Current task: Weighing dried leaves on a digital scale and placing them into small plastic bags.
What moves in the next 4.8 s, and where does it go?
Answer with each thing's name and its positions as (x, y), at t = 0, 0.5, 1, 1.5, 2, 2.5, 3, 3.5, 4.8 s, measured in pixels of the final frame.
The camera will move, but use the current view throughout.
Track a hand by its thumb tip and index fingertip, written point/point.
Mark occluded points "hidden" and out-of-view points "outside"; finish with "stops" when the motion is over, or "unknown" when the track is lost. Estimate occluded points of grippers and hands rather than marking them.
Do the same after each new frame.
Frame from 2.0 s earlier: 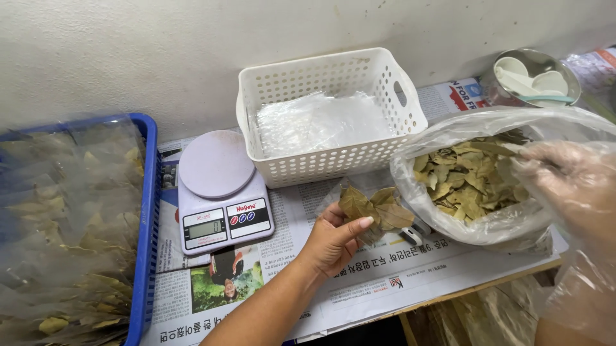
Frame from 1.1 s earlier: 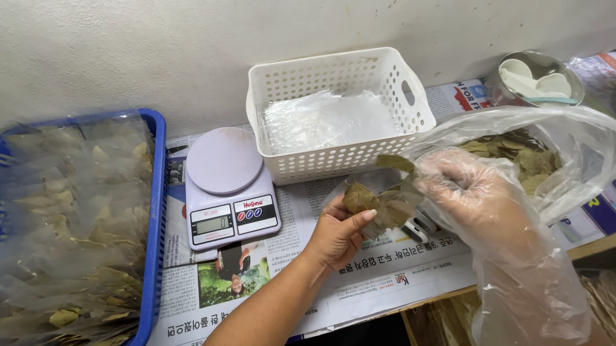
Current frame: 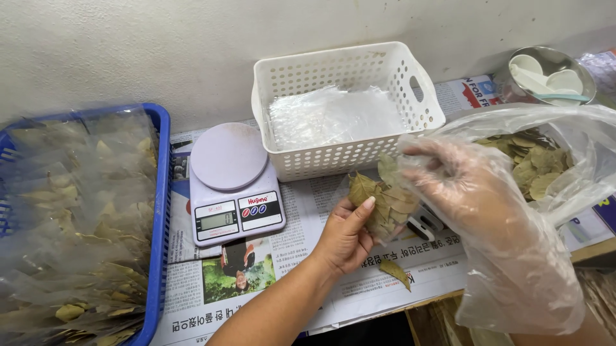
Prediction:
small clear plastic bag of bay leaves: (381, 202) (370, 193) (361, 187) (376, 201) (375, 201) (320, 208) (233, 103) (218, 149) (217, 164)
narrow dried bay leaf: (396, 272) (391, 271) (427, 240) (405, 178) hidden hidden hidden hidden hidden
green dried bay leaf: (389, 170) (374, 160) (356, 163) (387, 183) (380, 177) (321, 137) (229, 73) (202, 126) (202, 148)
left hand: (372, 202)/(374, 191) (363, 203)/(364, 181) (365, 204)/(363, 182) (377, 221)/(374, 199) (375, 219)/(374, 200) (320, 231)/(317, 218) (256, 287)/(222, 273) (244, 295)/(218, 285) (214, 298)/(166, 304)
right hand: (406, 175)/(404, 151) (386, 291)/(395, 258) (441, 257)/(433, 233) (431, 176)/(421, 160) (413, 197)/(406, 158) (336, 200)/(338, 193) (240, 64)/(240, 78) (210, 117)/(216, 125) (327, 194)/(322, 187)

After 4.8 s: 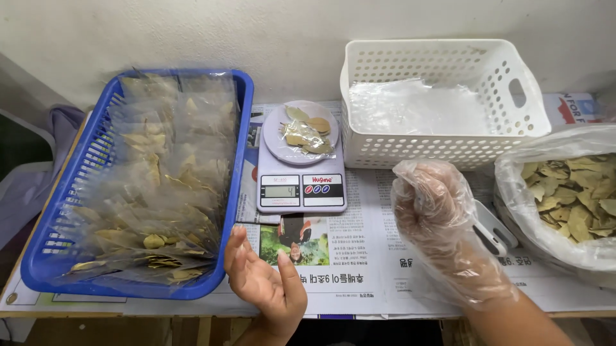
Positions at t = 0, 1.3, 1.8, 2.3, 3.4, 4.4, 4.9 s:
small clear plastic bag of bay leaves: (307, 133) (310, 137) (313, 139) (304, 162) (151, 86) (126, 135) hidden
green dried bay leaf: (296, 114) hidden (304, 120) (300, 142) (155, 46) hidden hidden
left hand: (276, 258)/(242, 252) (295, 111)/(278, 84) (291, 119)/(279, 101) (281, 144)/(279, 145) (134, 159)/(147, 143) (123, 169)/(121, 136) (163, 161)/(144, 131)
right hand: (410, 180)/(407, 172) (399, 190)/(408, 174) (397, 187)/(405, 168) (383, 182)/(393, 160) (185, 63)/(174, 63) (118, 94)/(139, 111) (298, 190)/(299, 179)

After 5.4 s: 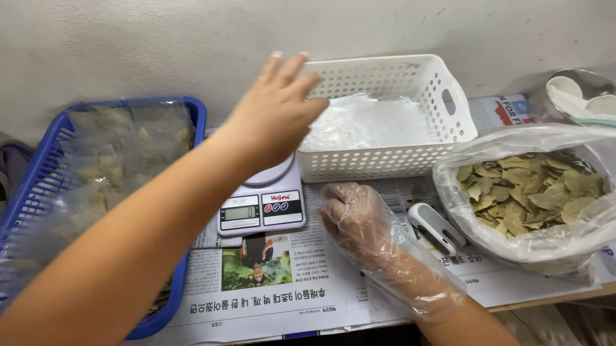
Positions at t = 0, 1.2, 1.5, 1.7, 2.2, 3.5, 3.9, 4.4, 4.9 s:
small clear plastic bag: hidden (373, 114) (371, 192) (384, 177) (356, 198) (351, 227) (353, 227) (356, 228) (382, 223)
left hand: (302, 123)/(320, 106) (354, 112)/(369, 70) (383, 177)/(418, 152) (389, 181)/(411, 124) (350, 198)/(344, 178) (340, 214)/(324, 203) (339, 214)/(325, 208) (341, 214)/(329, 207) (367, 210)/(351, 203)
right hand: (318, 203)/(325, 200) (373, 182)/(392, 166) (379, 177)/(398, 151) (393, 177)/(401, 159) (374, 176)/(373, 180) (454, 195)/(448, 178) (464, 208)/(484, 159) (490, 171)/(522, 157) (519, 164)/(527, 163)

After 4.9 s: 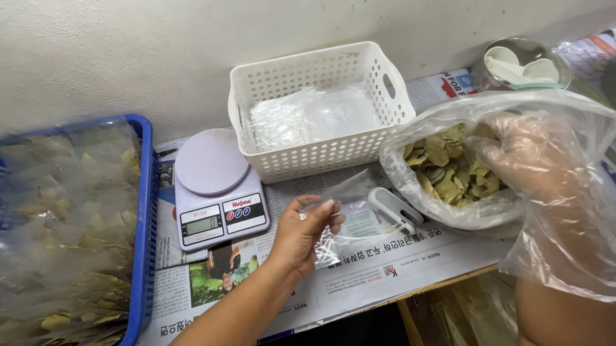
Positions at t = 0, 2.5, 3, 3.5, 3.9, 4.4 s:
small clear plastic bag: (348, 216) (396, 179) (404, 180) (406, 182) (410, 195) (406, 196)
handful of dried bay leaves: (484, 133) (544, 134) (528, 136) (512, 137) (504, 143) (495, 140)
left hand: (331, 206)/(316, 200) (370, 170)/(357, 161) (375, 175)/(361, 172) (373, 175)/(366, 175) stops
right hand: (468, 140)/(476, 139) (539, 128)/(585, 116) (518, 133)/(531, 130) (504, 140)/(516, 138) (493, 151)/(501, 150) (483, 147)/(490, 142)

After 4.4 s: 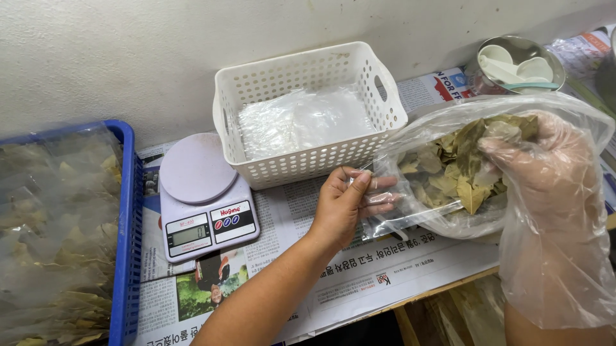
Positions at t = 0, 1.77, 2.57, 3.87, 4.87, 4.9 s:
small clear plastic bag: (402, 194) (383, 191) (375, 187) (382, 194) (394, 183) (394, 183)
handful of dried bay leaves: (493, 136) (389, 186) (375, 183) (383, 193) (389, 185) (389, 185)
small bunch of dried bay leaves: hidden hidden hidden (466, 153) (397, 148) (395, 150)
left hand: (367, 174)/(363, 178) (388, 197)/(383, 178) (368, 182)/(356, 178) (363, 177)/(365, 183) (365, 170)/(372, 161) (364, 169)/(371, 161)
right hand: (481, 143)/(489, 139) (421, 181)/(398, 169) (412, 144)/(439, 148) (470, 173)/(481, 173) (422, 146)/(426, 137) (423, 146)/(426, 140)

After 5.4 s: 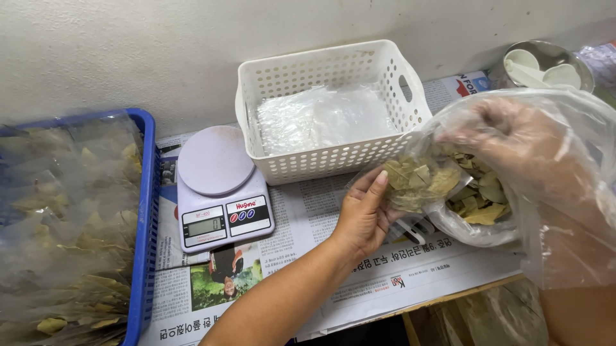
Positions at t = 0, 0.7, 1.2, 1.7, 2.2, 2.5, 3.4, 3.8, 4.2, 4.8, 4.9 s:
small clear plastic bag: (416, 181) (406, 181) (396, 184) (386, 177) (390, 183) (393, 185) (405, 192) (399, 192) stops
small dried bay leaf: hidden hidden hidden hidden (496, 125) (485, 137) (437, 139) hidden hidden hidden hidden
left hand: (385, 176)/(389, 165) (398, 189)/(403, 169) (404, 198)/(413, 172) (393, 185)/(386, 167) (398, 194)/(392, 171) (399, 197)/(393, 174) (408, 205)/(402, 182) (404, 197)/(398, 180) stops
right hand: (448, 135)/(452, 134) (456, 165)/(462, 152) (439, 180)/(441, 174) (441, 173)/(455, 152) (491, 156)/(493, 159) (489, 167)/(491, 145) (457, 159)/(453, 159) (521, 158)/(490, 158) (500, 133)/(476, 138) (468, 171)/(480, 181) (437, 154)/(442, 149)

